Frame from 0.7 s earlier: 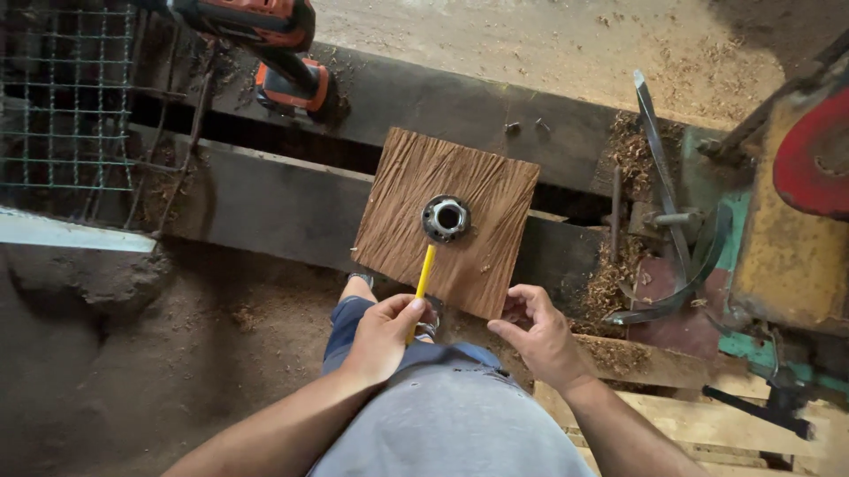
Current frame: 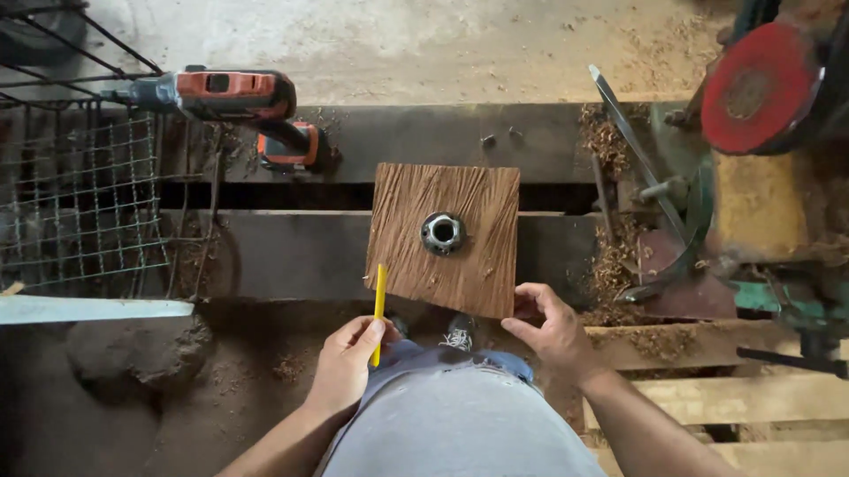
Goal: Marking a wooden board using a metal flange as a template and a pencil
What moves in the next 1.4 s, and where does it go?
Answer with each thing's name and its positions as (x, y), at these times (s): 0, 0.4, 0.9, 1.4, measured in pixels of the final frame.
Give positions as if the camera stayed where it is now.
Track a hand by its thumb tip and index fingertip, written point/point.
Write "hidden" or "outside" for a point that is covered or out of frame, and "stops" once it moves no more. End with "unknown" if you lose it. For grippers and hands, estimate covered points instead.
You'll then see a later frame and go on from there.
yellow pencil: (378, 313) (326, 322) (287, 328) (293, 270)
left hand: (380, 324)/(395, 335) (324, 334)/(338, 341) (284, 340)/(296, 352) (279, 286)/(283, 274)
right hand: (505, 322)/(513, 292) (496, 322)/(524, 284) (430, 319)/(434, 294) (431, 320)/(433, 296)

